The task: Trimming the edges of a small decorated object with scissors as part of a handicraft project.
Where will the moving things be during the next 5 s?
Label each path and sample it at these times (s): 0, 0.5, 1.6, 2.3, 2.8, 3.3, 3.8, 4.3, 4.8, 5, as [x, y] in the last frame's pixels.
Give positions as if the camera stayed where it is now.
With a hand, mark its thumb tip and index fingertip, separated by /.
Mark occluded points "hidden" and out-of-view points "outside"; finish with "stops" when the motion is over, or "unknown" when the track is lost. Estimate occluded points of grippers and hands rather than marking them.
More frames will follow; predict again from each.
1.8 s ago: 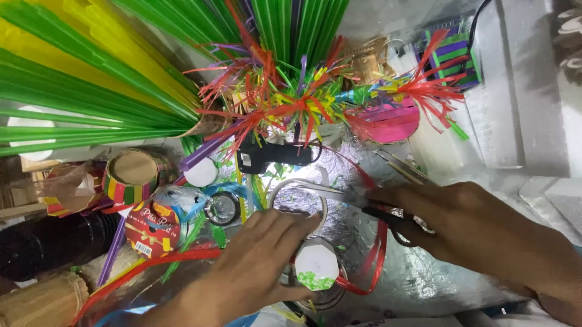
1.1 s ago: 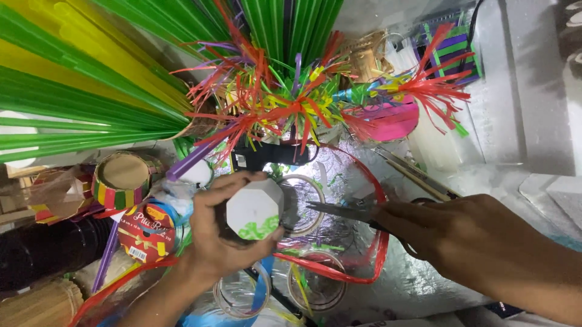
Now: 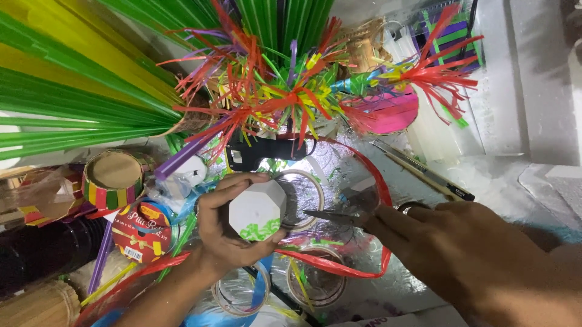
white octagonal paper box with green bits: [256, 212] [257, 211] [258, 211] [257, 212] [257, 213] [219, 210] [223, 210] stops
black-handled scissors: [364, 221] [370, 225] [364, 220] [359, 217] [362, 215] [343, 206] [344, 201] stops
left hand: [280, 234]/[243, 188] [280, 234]/[243, 188] [280, 233]/[246, 189] [280, 234]/[245, 190] [278, 235]/[244, 190] [239, 235]/[196, 189] [242, 234]/[201, 189] [246, 237]/[205, 188] stops
right hand: [426, 250]/[362, 214] [439, 250]/[369, 222] [420, 248]/[359, 218] [414, 234]/[356, 210] [420, 234]/[366, 214] [400, 214]/[351, 209] [385, 207]/[359, 205] [384, 208]/[353, 201] [386, 210]/[350, 199] [391, 209]/[354, 200]

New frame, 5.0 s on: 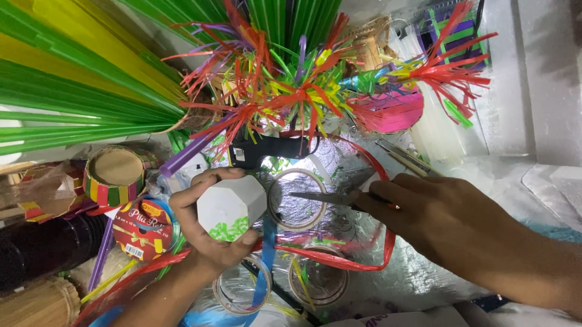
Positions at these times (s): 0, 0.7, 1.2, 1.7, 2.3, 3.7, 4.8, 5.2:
white octagonal paper box with green bits: [230, 209] [232, 209] [232, 208] [233, 208] [267, 202] stops
black-handled scissors: [350, 201] [351, 198] [351, 198] [362, 196] [372, 221] [367, 214] stops
left hand: [250, 231]/[209, 185] [252, 231]/[211, 186] [252, 231]/[213, 185] [253, 230]/[213, 184] [291, 220]/[255, 172] [294, 217]/[263, 178] stops
right hand: [395, 209]/[358, 199] [395, 207]/[357, 197] [397, 205]/[359, 196] [426, 207]/[372, 194] [416, 237]/[386, 207] [404, 228]/[378, 207] [419, 224]/[382, 207] [435, 224]/[384, 207]

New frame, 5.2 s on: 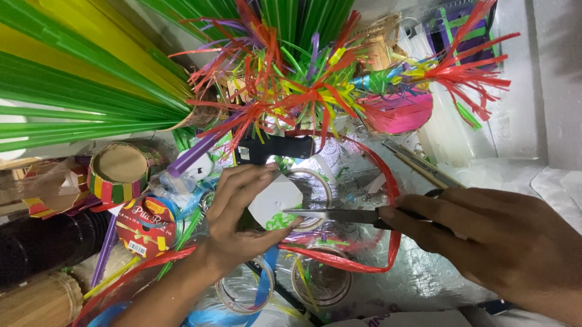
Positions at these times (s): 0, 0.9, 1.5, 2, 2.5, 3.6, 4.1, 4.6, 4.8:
white octagonal paper box with green bits: [276, 203] [276, 203] [276, 204] [276, 204] [277, 204] [256, 205] stops
black-handled scissors: [375, 217] [374, 218] [373, 218] [373, 220] [373, 221] [412, 198] [382, 223] [375, 213] [375, 211]
left hand: [298, 217]/[269, 177] [298, 219]/[270, 175] [300, 219]/[271, 175] [300, 219]/[271, 175] [302, 220]/[271, 176] [276, 234]/[246, 173] stops
right hand: [442, 228]/[390, 210] [440, 224]/[389, 212] [439, 227]/[388, 214] [439, 227]/[388, 212] [437, 225]/[387, 214] [451, 227]/[417, 192] [427, 239]/[383, 221] [415, 232]/[375, 209] [416, 233]/[373, 207]

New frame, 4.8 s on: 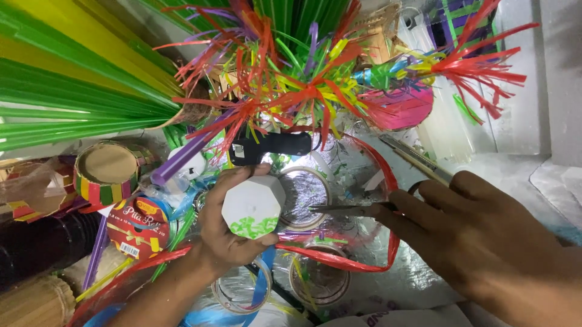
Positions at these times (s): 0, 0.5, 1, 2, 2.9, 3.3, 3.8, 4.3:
white octagonal paper box with green bits: [253, 208] [253, 207] [257, 207] [271, 208] stops
black-handled scissors: [375, 210] [376, 210] [405, 201] [376, 221] stops
left hand: [272, 239]/[244, 173] [274, 239]/[245, 174] [284, 235]/[250, 174] [302, 228]/[263, 181] stops
right hand: [417, 231]/[372, 206] [420, 224]/[377, 205] [481, 213]/[416, 196] [444, 241]/[387, 212] [442, 238]/[385, 213] [443, 237]/[383, 213] [439, 237]/[384, 213] [444, 243]/[385, 215]

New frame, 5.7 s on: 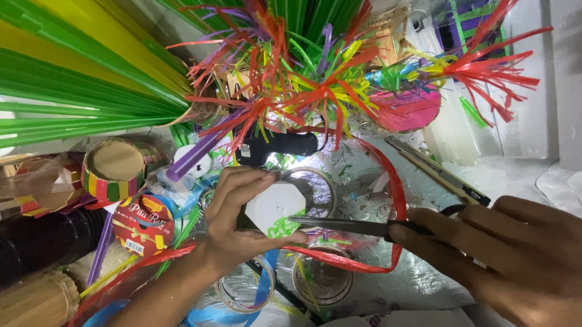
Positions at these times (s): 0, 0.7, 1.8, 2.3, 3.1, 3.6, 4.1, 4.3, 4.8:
white octagonal paper box with green bits: [276, 209] [276, 208] [276, 209] [276, 208] [278, 203] [271, 193] [245, 197] [239, 210] [189, 202]
black-handled scissors: [387, 230] [386, 233] [388, 232] [386, 232] [391, 229] [408, 216] [415, 198] [402, 205] [359, 200]
left hand: [308, 239]/[269, 179] [307, 237]/[270, 178] [306, 238]/[270, 179] [308, 237]/[271, 178] [308, 231]/[270, 178] [298, 220]/[257, 175] [276, 225]/[223, 176] [272, 245]/[219, 189] [176, 250]/[154, 174]
right hand: [450, 270]/[396, 224] [441, 308]/[393, 227] [458, 272]/[399, 232] outside/[393, 229] [462, 263]/[400, 224] [457, 246]/[417, 211] [462, 230]/[422, 191] [441, 231]/[401, 202] [427, 210]/[364, 199]

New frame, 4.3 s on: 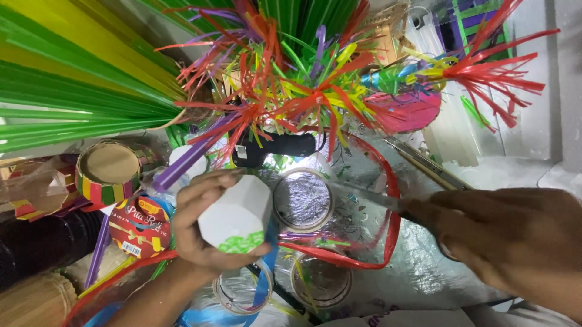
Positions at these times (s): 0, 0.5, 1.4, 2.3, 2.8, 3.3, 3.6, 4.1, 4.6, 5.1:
white octagonal paper box with green bits: [236, 214] [185, 207] [202, 207] [204, 205] [263, 199] [272, 195] stops
black-handled scissors: [402, 208] [358, 203] [386, 208] [385, 208] [412, 229] [380, 233] [375, 232] [374, 229] [375, 233] [379, 242]
left hand: [269, 250]/[214, 194] [171, 256]/[148, 178] [192, 254]/[164, 180] [212, 246]/[176, 176] [291, 227]/[245, 175] [289, 219]/[262, 176] [288, 218]/[260, 180] [293, 218]/[261, 179] [294, 218]/[264, 182] [292, 219]/[263, 188]
right hand: [442, 234]/[401, 205] [427, 212]/[363, 202] [445, 228]/[393, 207] [437, 246]/[387, 208] [460, 249]/[427, 223] [427, 240]/[389, 224] [419, 244]/[379, 228] [416, 245]/[378, 227] [423, 250]/[376, 227] [414, 286]/[381, 246]

